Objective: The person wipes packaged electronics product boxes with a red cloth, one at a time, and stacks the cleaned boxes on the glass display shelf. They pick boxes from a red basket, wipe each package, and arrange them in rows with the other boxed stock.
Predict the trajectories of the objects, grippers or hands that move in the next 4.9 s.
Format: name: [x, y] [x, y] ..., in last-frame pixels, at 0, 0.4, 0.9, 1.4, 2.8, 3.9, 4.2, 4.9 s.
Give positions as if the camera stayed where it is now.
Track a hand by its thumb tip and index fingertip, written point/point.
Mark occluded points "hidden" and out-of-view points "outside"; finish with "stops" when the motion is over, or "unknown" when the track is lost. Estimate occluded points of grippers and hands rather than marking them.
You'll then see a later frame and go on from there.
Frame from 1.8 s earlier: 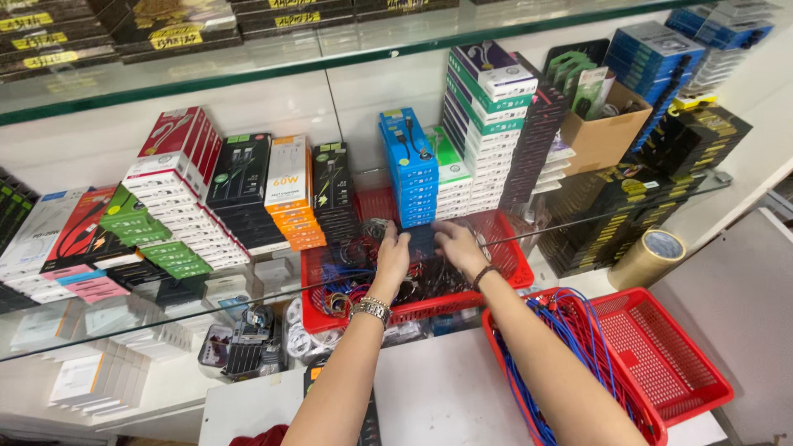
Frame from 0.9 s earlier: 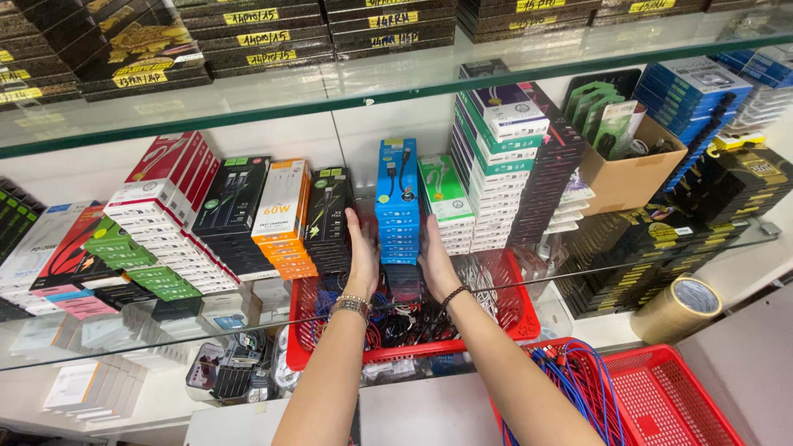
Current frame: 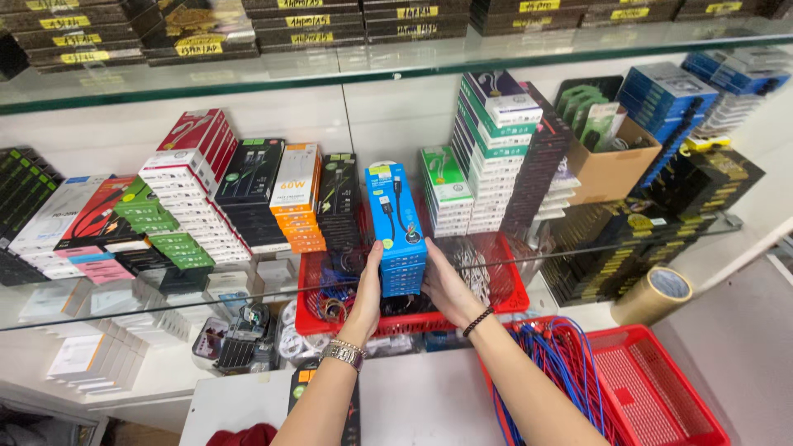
stack of blue cable boxes: [395, 227] [402, 298] [414, 395] [383, 392] hidden [381, 379] [378, 373] hidden
stack of green and white cable boxes: [446, 188] [446, 188] [446, 188] [446, 188] [442, 191] [430, 403] [422, 400] [427, 405]
left hand: [376, 244]/[398, 243] [395, 340]/[380, 310] [405, 439]/[391, 395] [371, 414]/[368, 395] [429, 204]/[412, 214] [404, 396]/[394, 357] [407, 382]/[395, 352] [455, 162]/[467, 167]
right hand: [430, 241]/[405, 244] [446, 308]/[418, 313] [449, 404]/[425, 401] [409, 394]/[393, 396] [474, 234]/[447, 244] [429, 411]/[443, 387] [414, 385]/[436, 365] [494, 216]/[497, 194]

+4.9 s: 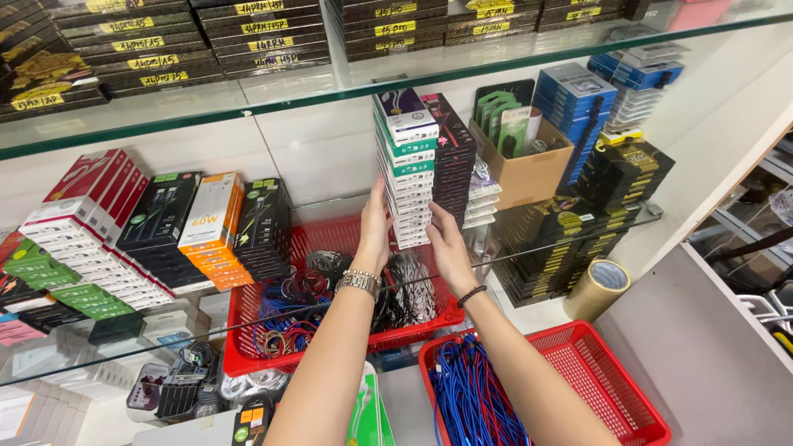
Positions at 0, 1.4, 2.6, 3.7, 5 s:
stack of green and white cable boxes: [368, 415] [368, 415] [368, 415] [348, 409] [334, 436]
stack of purple and teal cable boxes: [406, 139] [378, 286] [406, 399] stops
left hand: [380, 178]/[398, 181] [389, 359]/[354, 300] [418, 436]/[414, 407] [376, 426]/[369, 406] [386, 399]/[393, 392]
right hand: [429, 227]/[431, 204] [424, 317]/[403, 301] [443, 404]/[428, 398] [426, 400]/[407, 404] [410, 407]/[429, 377]

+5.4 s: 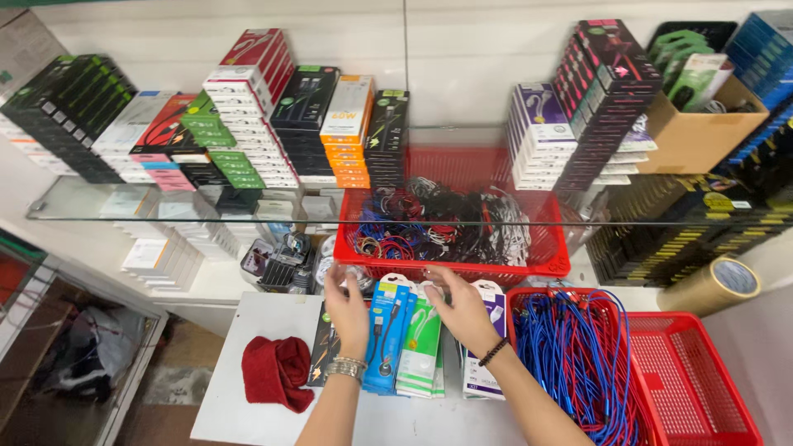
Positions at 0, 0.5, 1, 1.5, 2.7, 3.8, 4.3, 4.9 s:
red cloth: [276, 372] [276, 372] [280, 386] [296, 312] [403, 283] [511, 239] [495, 219] [310, 320]
black cable box with orange label: [325, 347] [332, 326] [286, 309] [320, 264] [358, 232] [445, 210] [454, 164] [454, 164]
dark cable box with blue label: hidden hidden [339, 346] [339, 346] [339, 346] [339, 346] [332, 336] [324, 269]
left hand: [354, 275]/[341, 264] [356, 343]/[321, 323] [291, 292]/[292, 290] [300, 274]/[328, 270] [358, 223]/[358, 213] [335, 235]/[346, 231] [355, 331]/[320, 320] [305, 264]/[347, 274]
right hand: [429, 290]/[432, 267] [374, 300]/[373, 289] [295, 410]/[281, 363] [295, 336]/[311, 288] [396, 278]/[420, 256] [501, 229]/[521, 216] [485, 211]/[509, 203] [316, 336]/[328, 288]

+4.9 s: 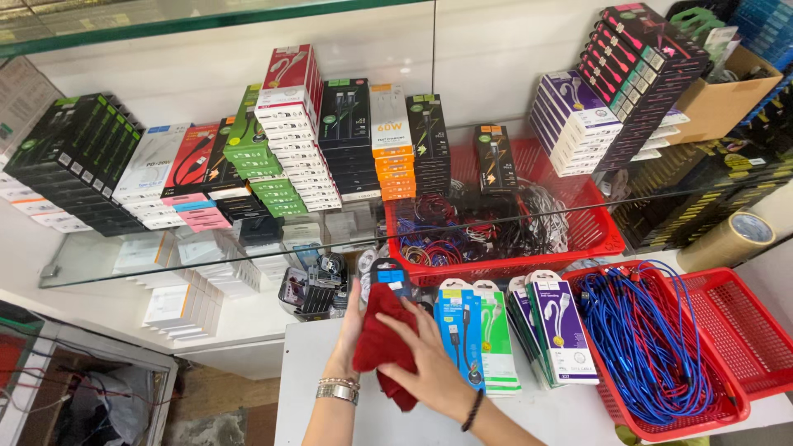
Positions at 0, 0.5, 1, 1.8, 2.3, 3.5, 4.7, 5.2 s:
red cloth: [385, 341] [432, 256] [444, 299] [518, 194] [525, 231] [486, 262] [479, 334] [479, 334]
dark cable box with blue label: [390, 285] [419, 298] [399, 274] [494, 155] [496, 155] [496, 155] [486, 153] [487, 150]
black and red data cable box: [425, 353] [425, 353] [425, 353] [425, 353] [420, 352] [457, 301] [486, 217] [491, 225]
left hand: [354, 284]/[396, 287] [429, 298]/[417, 274] [382, 238]/[388, 227] [390, 295]/[382, 299] [424, 330]/[403, 323] [451, 286]/[440, 278] [448, 239]/[427, 215] [466, 251]/[446, 217]
right hand: [391, 356]/[394, 304] [433, 259]/[447, 230] [426, 292]/[438, 262] [515, 180]/[538, 170] [522, 219]/[537, 201] [484, 248]/[492, 229] [478, 172]/[509, 162] [474, 183]/[504, 149]

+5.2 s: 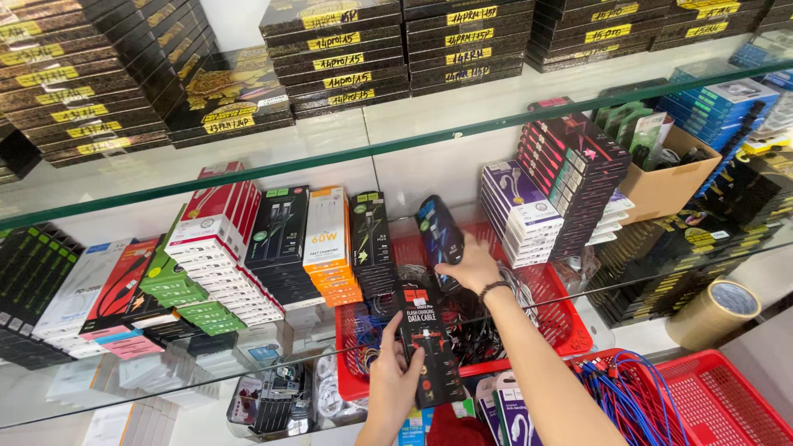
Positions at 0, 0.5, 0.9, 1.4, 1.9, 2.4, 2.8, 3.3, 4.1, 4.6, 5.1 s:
stack of blue cable boxes: [415, 430] [415, 430] [415, 430] [415, 430] [415, 430] [415, 430] outside outside outside stops
stack of green and white cable boxes: [460, 408] [460, 408] [460, 408] [460, 408] [460, 408] [460, 408] [468, 445] outside hidden hidden hidden
stack of purple and teal cable boxes: [511, 415] [511, 415] [511, 415] [511, 415] [511, 415] [511, 415] [527, 443] outside [422, 444] stops
dark cable box with blue label: [441, 238] [452, 261] [441, 261] [409, 245] stops
black and red data cable box: [429, 344] [427, 273] [416, 267] hidden hidden hidden hidden hidden hidden hidden hidden
left hand: [424, 352]/[402, 313] [428, 285]/[414, 268] [440, 321]/[425, 298] [396, 322]/[392, 307] [397, 326]/[400, 318] [382, 402]/[370, 394] [426, 422]/[388, 408] [420, 432]/[400, 414] [416, 349]/[396, 325] [490, 235]/[469, 244] [495, 222]/[490, 225]
right hand: [434, 269]/[463, 230] [451, 284]/[459, 263] [441, 288]/[455, 262] [417, 258]/[430, 240] [458, 280]/[454, 273] [521, 370]/[527, 370] [551, 414]/[527, 420] [502, 432]/[493, 429] [548, 304]/[520, 303] [565, 258]/[517, 262] [551, 253]/[513, 261]

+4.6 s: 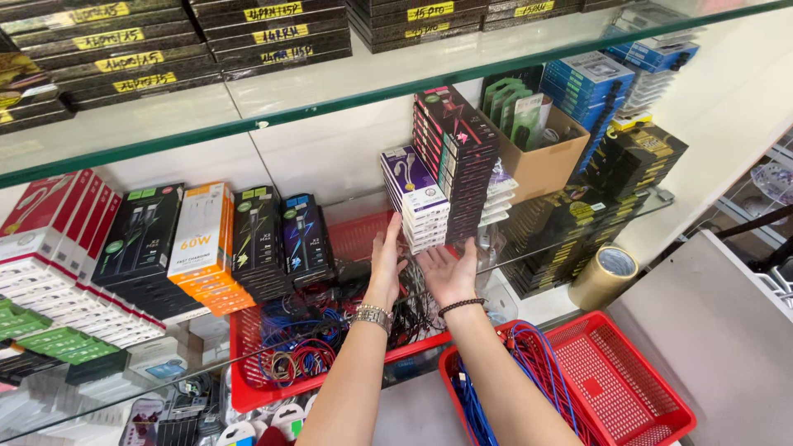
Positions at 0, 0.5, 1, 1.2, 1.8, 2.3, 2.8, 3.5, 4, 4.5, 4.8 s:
stack of blue cable boxes: [235, 437] [235, 437] [235, 437] [235, 437] [235, 437] [235, 437] [235, 437] [235, 437] [235, 437] [235, 437] outside
stack of purple and white cable boxes: [414, 198] [411, 196] [407, 235] [406, 232] [381, 234] [383, 229] [379, 243] [426, 419] [400, 423] outside outside
red cloth: [275, 439] [275, 439] [275, 439] [275, 439] [275, 439] [275, 439] [275, 439] [275, 439] outside outside [330, 422]
single purple and white cable box: hidden hidden [373, 231] [368, 234] [350, 204] [394, 221] [381, 230] [435, 421] [402, 414] [388, 436] [388, 436]
left hand: [396, 219]/[385, 229] [398, 206]/[401, 208] [388, 241]/[365, 239] [397, 251]/[360, 241] [332, 231]/[326, 216] [367, 219]/[337, 221] [374, 244]/[370, 241] [424, 440]/[393, 401] outside/[298, 420] [276, 422]/[255, 403] outside/[266, 435]
right hand: [472, 235]/[433, 242] [455, 232]/[426, 242] [426, 240]/[427, 234] [417, 246]/[428, 227] [393, 238]/[392, 229] [394, 232]/[381, 239] [392, 247]/[377, 253] [445, 442]/[428, 431] [407, 429]/[424, 388] [317, 439]/[326, 384] [357, 397]/[363, 363]

